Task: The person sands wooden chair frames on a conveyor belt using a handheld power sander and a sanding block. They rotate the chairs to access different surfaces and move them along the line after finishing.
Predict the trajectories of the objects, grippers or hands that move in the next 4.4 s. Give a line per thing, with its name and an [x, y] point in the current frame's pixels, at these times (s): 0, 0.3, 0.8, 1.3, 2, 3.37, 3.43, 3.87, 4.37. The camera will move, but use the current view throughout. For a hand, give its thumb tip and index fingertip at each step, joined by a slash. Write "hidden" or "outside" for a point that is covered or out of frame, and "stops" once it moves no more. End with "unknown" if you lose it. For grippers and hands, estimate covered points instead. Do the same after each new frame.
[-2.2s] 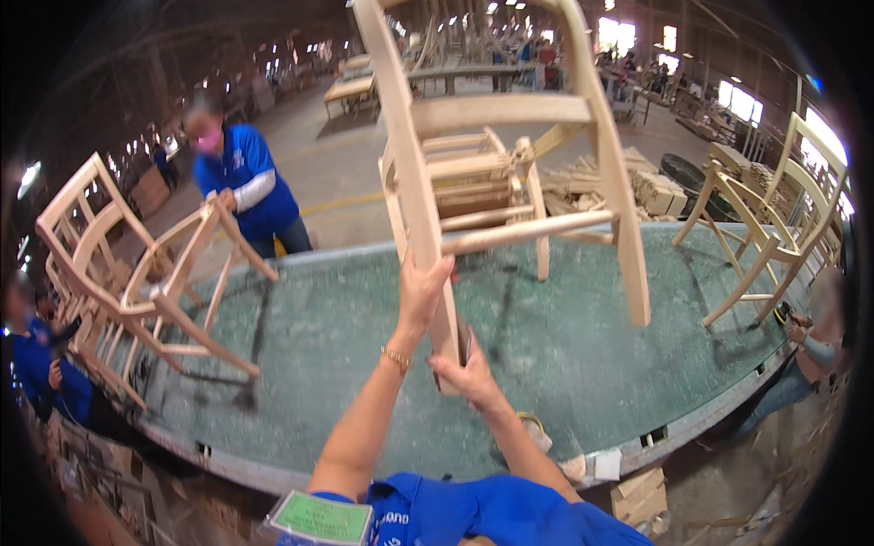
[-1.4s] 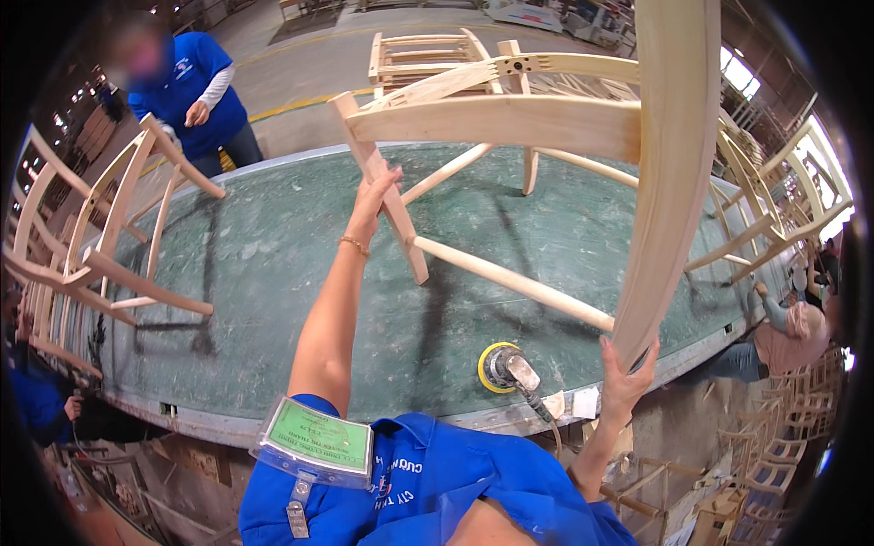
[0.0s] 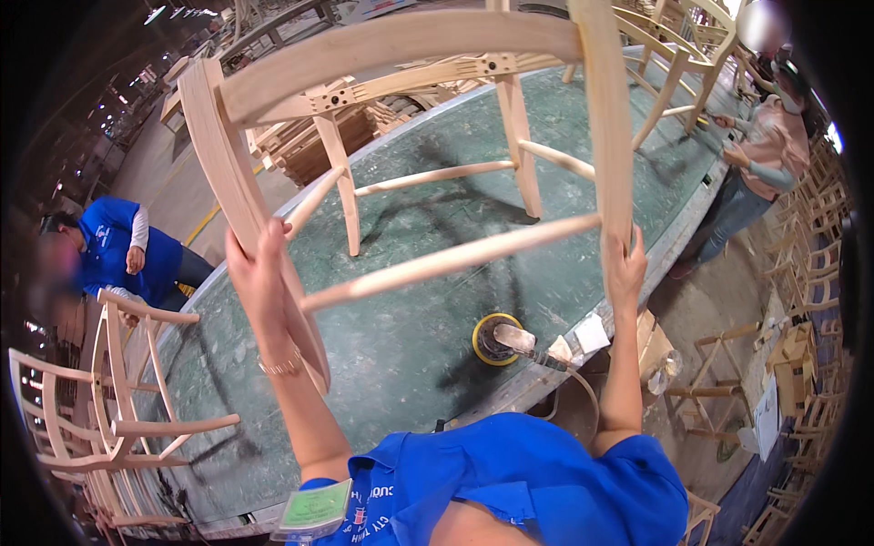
wooden chair frame: [423, 123] [420, 194] [554, 117] [545, 110] stops
gray sanding block: hidden hidden [635, 289] [562, 330] [520, 297] hidden hidden hidden hidden
left hand: [271, 223]/[259, 217] [356, 391]/[346, 377] [465, 268]/[456, 269] [486, 290]/[471, 279] [385, 419]/[406, 422] [212, 453]/[218, 446] [188, 491]/[194, 486] unknown
right hand: [613, 229]/[627, 218] [606, 300]/[627, 283] [630, 289]/[642, 283] [556, 329]/[566, 314] [520, 307]/[514, 288] [362, 441]/[364, 432] [359, 441]/[361, 432] [349, 444]/[353, 439] [309, 516]/[316, 516]

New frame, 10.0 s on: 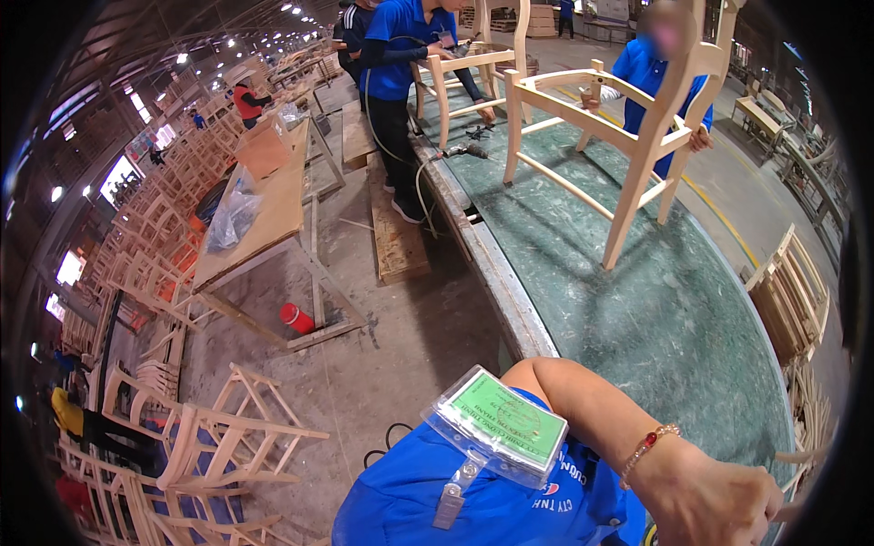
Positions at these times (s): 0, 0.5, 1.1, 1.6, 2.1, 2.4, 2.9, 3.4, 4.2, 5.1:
wooden chair frame: [612, 130] [612, 130] [612, 130] [612, 130] [699, 289] [714, 278] [704, 279] [704, 279] hidden hidden
gray sanding block: hidden hidden [618, 455] [646, 454] [705, 458] [709, 428] [648, 440] [459, 341] [360, 286] [197, 296]
right hand: [672, 424]/[665, 426] [613, 446]/[614, 443] [612, 457]/[618, 449] [642, 454]/[640, 451] [701, 437]/[718, 439] [707, 410]/[724, 412] [646, 428]/[660, 427] [453, 349]/[457, 340] [355, 292]/[357, 292] [195, 299]/[198, 303]

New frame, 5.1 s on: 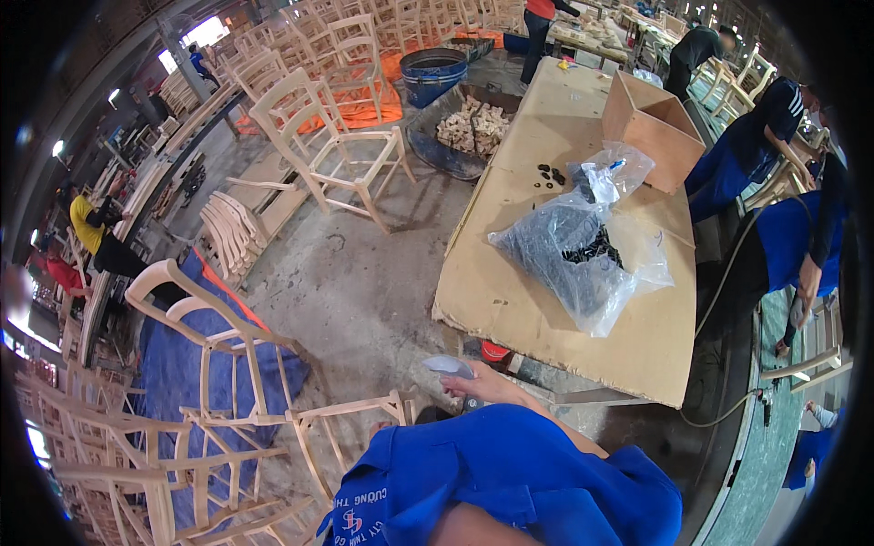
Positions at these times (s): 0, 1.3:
gray sanding block: [448, 366] [431, 189]
left hand: [395, 413]/[396, 418] [358, 217]/[360, 224]
right hand: [445, 382]/[438, 373] [423, 189]/[423, 197]

